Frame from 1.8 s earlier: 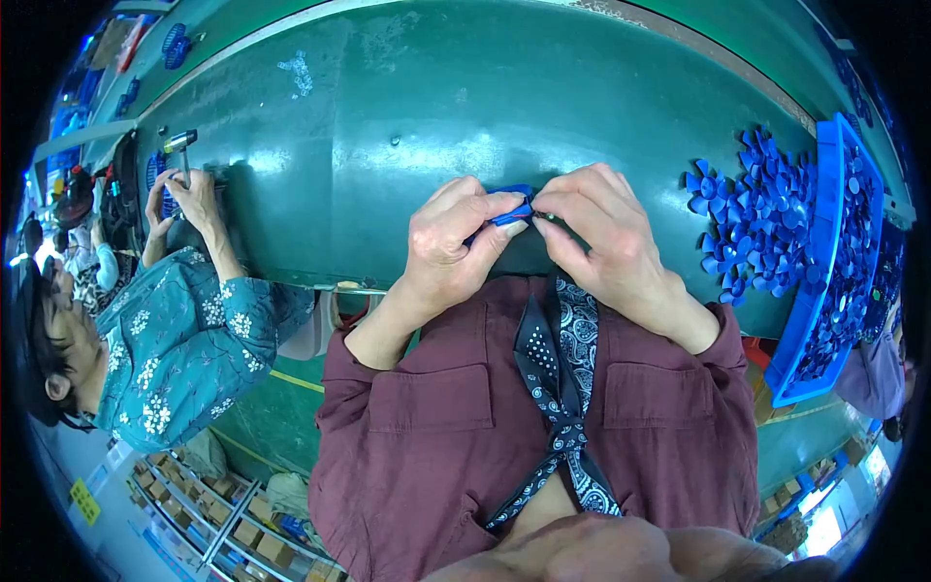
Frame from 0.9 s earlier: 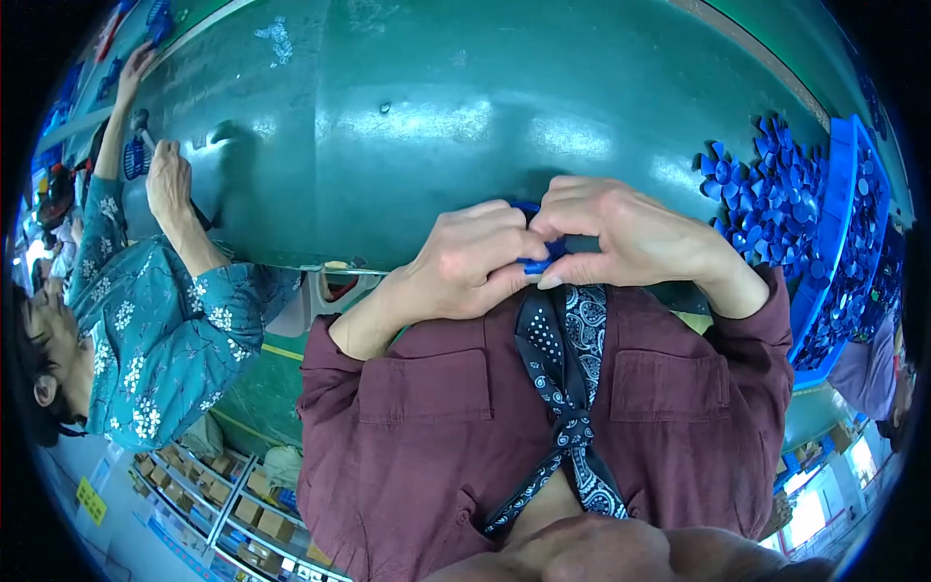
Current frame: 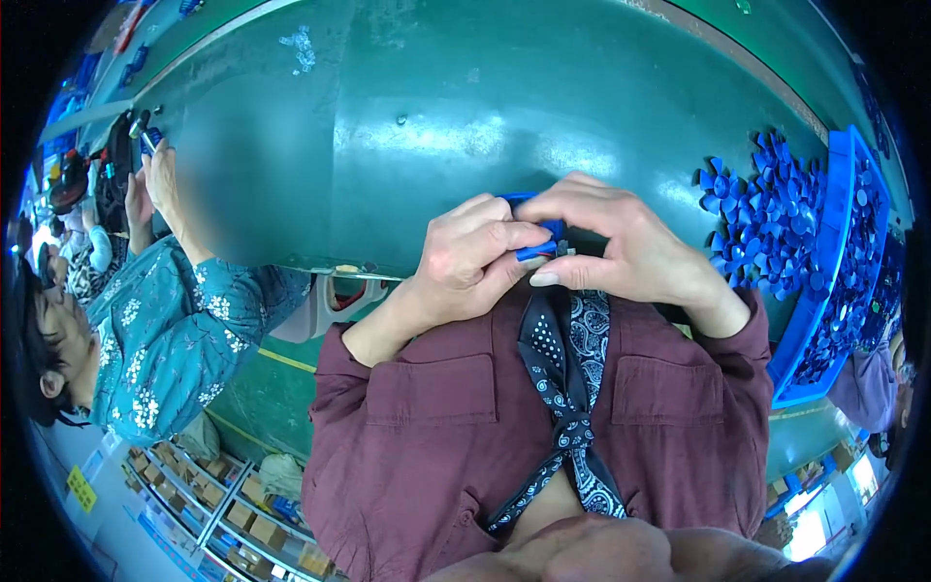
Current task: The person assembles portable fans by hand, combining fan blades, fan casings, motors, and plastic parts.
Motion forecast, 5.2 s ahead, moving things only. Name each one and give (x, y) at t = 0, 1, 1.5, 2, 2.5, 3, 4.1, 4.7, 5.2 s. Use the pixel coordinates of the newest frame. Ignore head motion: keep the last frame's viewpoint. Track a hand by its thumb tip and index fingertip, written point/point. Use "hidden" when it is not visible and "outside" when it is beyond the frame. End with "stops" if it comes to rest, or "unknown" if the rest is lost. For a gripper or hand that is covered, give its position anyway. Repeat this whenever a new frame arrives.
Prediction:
blue fan casing: (529, 230) (524, 229) (481, 177) (462, 173) (449, 186) (415, 169) stops
blue fan casing: hidden hidden (793, 6) (793, 6) (789, 16) (686, 13) (586, 105) stops
blue fan casing: hidden hidden outside outside outside outside outside outside (488, 39)
blue fan casing: hidden hidden outside outside outside outside outside outside (578, 20)
blue fan blade: hidden hidden hidden hidden hidden (713, 192) (707, 158) (656, 140) (666, 139)
left hand: (532, 257)/(540, 240) (503, 209)/(507, 188) (455, 155)/(451, 138) (443, 183)/(440, 176) (476, 218)/(453, 191) (449, 195)/(416, 168) (548, 4)/outside outside outside
right hand: (546, 285)/(531, 226) (566, 217)/(557, 198) (513, 220)/(502, 175) (470, 222)/(440, 159) (785, 33)/(783, 24) (682, 77)/(677, 49) (698, 160)/(706, 135) (667, 157)/(674, 129) (703, 164)/(709, 130)

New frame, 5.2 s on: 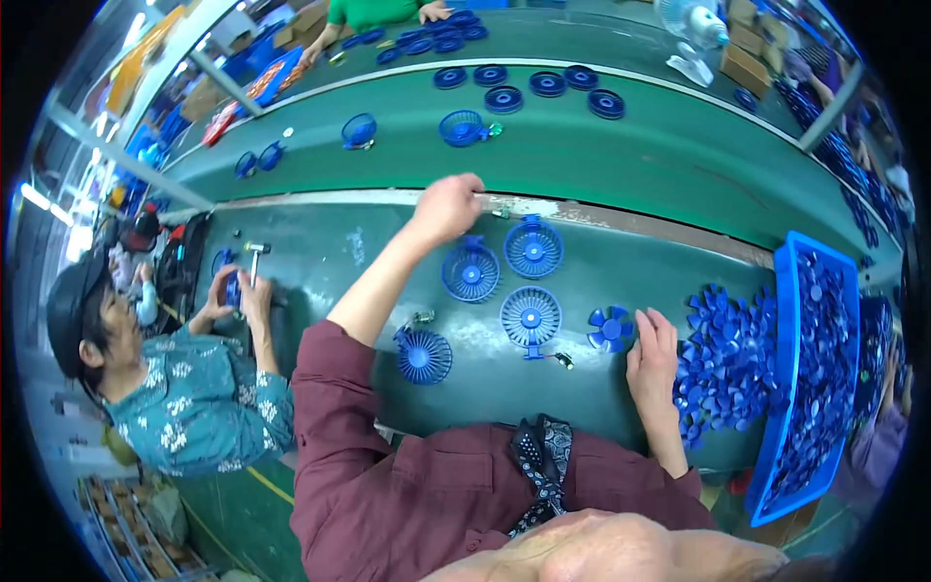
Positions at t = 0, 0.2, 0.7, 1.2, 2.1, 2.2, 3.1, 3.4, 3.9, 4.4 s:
blue fan casing: (534, 247) (534, 247) (534, 247) (534, 247) (534, 247) (534, 247) (534, 247) (534, 247) (544, 255) (532, 211)
blue fan casing: (461, 128) (469, 128) (478, 135) (559, 339) (557, 367) (558, 367) (559, 362) (573, 373) (752, 237) (752, 237)
blue fan blade: (611, 329) (609, 332) (600, 342) (590, 353) (557, 359) (556, 359) (559, 358) (571, 372) (752, 237) (752, 237)
blue fan blade: hidden hidden hidden hidden hidden hidden hidden hidden (700, 310) (694, 283)
left hand: (481, 201)/(479, 187) (466, 132)/(447, 134) (455, 138)/(458, 139) (531, 282)/(546, 296) (554, 351)/(555, 337) (554, 347)/(556, 335) (558, 350)/(553, 330) (557, 364)/(551, 342) (536, 244)/(561, 231) (508, 188)/(504, 182)
right hand: (644, 341)/(644, 312) (610, 357)/(615, 332) (594, 359)/(601, 331) (585, 364)/(599, 333) (559, 366)/(572, 331) (567, 360)/(582, 321) (568, 372)/(576, 340) (564, 375)/(573, 348) (702, 271)/(710, 249) (690, 289)/(700, 272)

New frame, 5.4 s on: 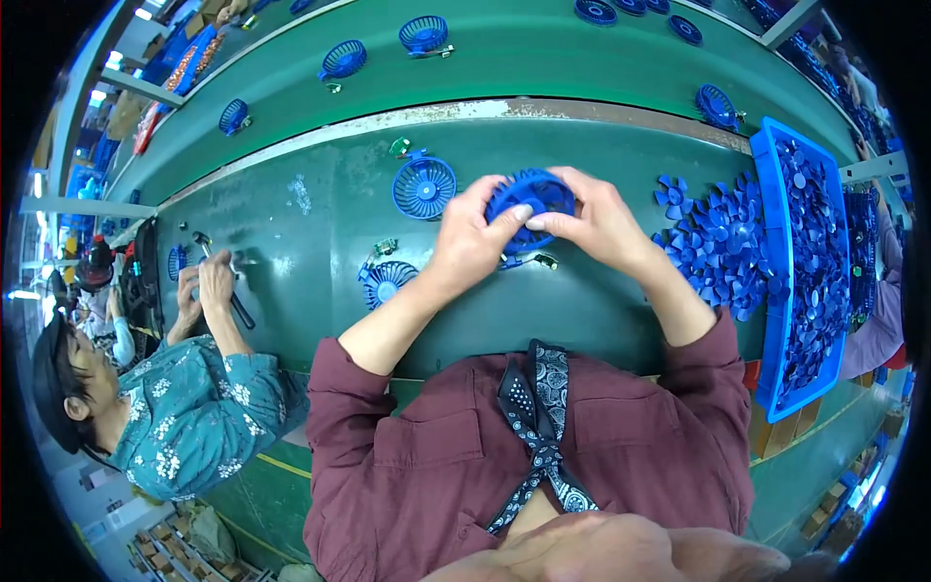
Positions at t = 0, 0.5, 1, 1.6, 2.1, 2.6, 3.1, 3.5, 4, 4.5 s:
blue fan casing: (529, 208) (716, 76) stops
blue fan casing: (716, 105) (716, 105) (716, 105) (746, 109) (790, 98) stops
blue fan casing: (423, 35) (423, 35) (440, 32) (536, 125) (539, 151) (519, 157) (549, 182) (562, 180) (578, 154) (732, 82)
blue fan casing: (343, 58) (343, 58) (343, 58) (343, 58) (343, 58) (343, 58) (343, 58) (343, 58) (343, 58) (500, 30)
blue fan blade: (716, 105) (716, 105) (716, 105) (746, 109) (790, 98) (790, 98) (790, 98) (790, 98) (790, 98) hidden
blue fan blade: (531, 208) (716, 75) stops
blue fan blade: (672, 196) (672, 196) (623, 180) (598, 205) (600, 196) (584, 171) (548, 180) (562, 175) (579, 154) (732, 81)
left hand: (525, 212)/(515, 194) (456, 76)/(438, 54) (455, 62)/(457, 34) (512, 156)/(519, 142) (527, 133)/(515, 128) (497, 132)/(512, 146) (529, 175)/(528, 167) (546, 188)/(540, 173) (539, 160)/(529, 151) (478, 59)/(479, 53)
right hand: (533, 226)/(541, 188) (642, 135)/(648, 128) (612, 190)/(615, 176) (719, 121)/(719, 120) (605, 208)/(604, 185) (575, 188)/(582, 154) (553, 189)/(566, 143) (548, 200)/(544, 172) (549, 168)/(554, 171) (743, 252)/(768, 240)

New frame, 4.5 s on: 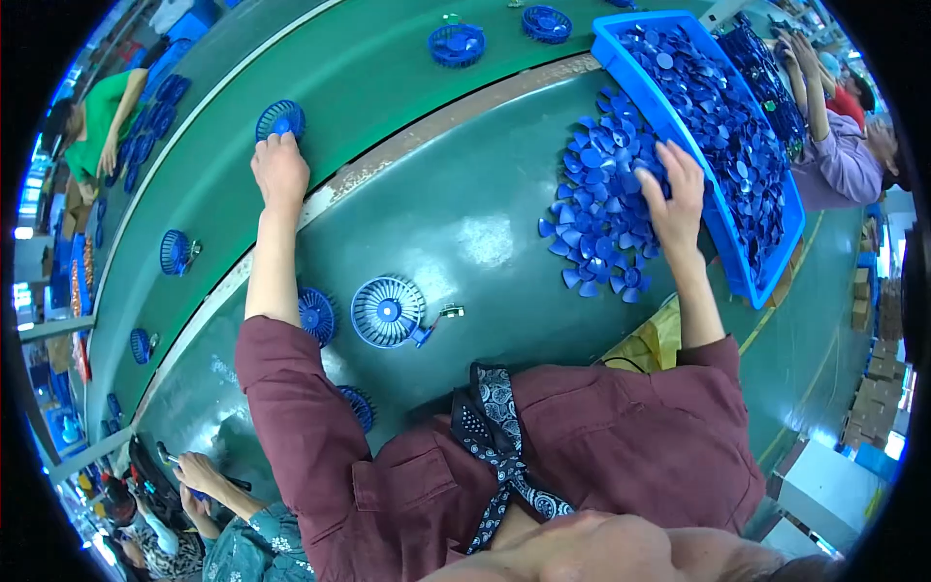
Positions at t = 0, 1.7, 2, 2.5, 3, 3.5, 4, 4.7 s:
blue fan casing: (281, 122) (390, 332) (380, 346) (379, 317) (418, 71) stops
blue fan casing: (176, 252) (176, 252) (176, 252) (176, 252) (224, 190) (246, 183) (365, 282) (368, 273)
blue fan blade: hidden (400, 315) (385, 317) (385, 305) (417, 69) stops
blue fan blade: hidden hidden hidden (497, 115) (500, 105) (511, 117) (364, 326) (367, 269)
left hand: (290, 150)/(288, 143) (380, 246)/(406, 243) (406, 261)/(405, 246) (406, 267)/(395, 254) (210, 191)/(195, 207) (245, 190)/(252, 191) (342, 230)/(370, 232) (382, 237)/(373, 226)
right hand: (641, 174)/(661, 148) (450, 275)/(443, 242) (423, 283)/(408, 256) (417, 267)/(417, 239) (497, 100)/(501, 82) (526, 122)/(518, 101) (415, 265)/(398, 232) (397, 241)/(406, 223)

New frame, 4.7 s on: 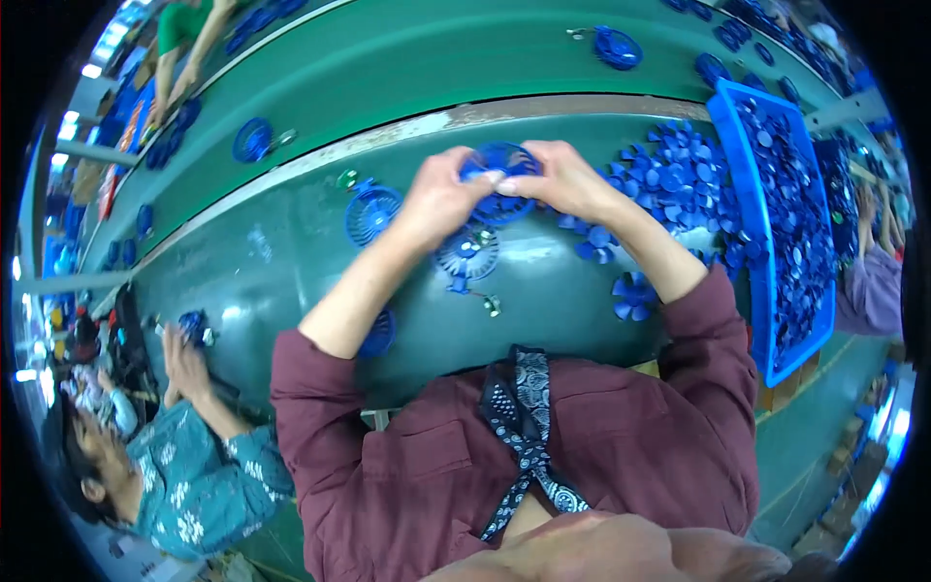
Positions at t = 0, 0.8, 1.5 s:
blue fan casing: (499, 182) (590, 48) (590, 48)
blue fan casing: (253, 140) (276, 133) (449, 181)
blue fan blade: (499, 179) (590, 46) (590, 46)
blue fan blade: hidden (561, 208) (563, 151)
left hand: (492, 173)/(483, 164) (270, 142)/(271, 145) (422, 155)/(438, 166)
right hand: (502, 184)/(512, 174) (689, 120)/(691, 119) (568, 166)/(570, 142)

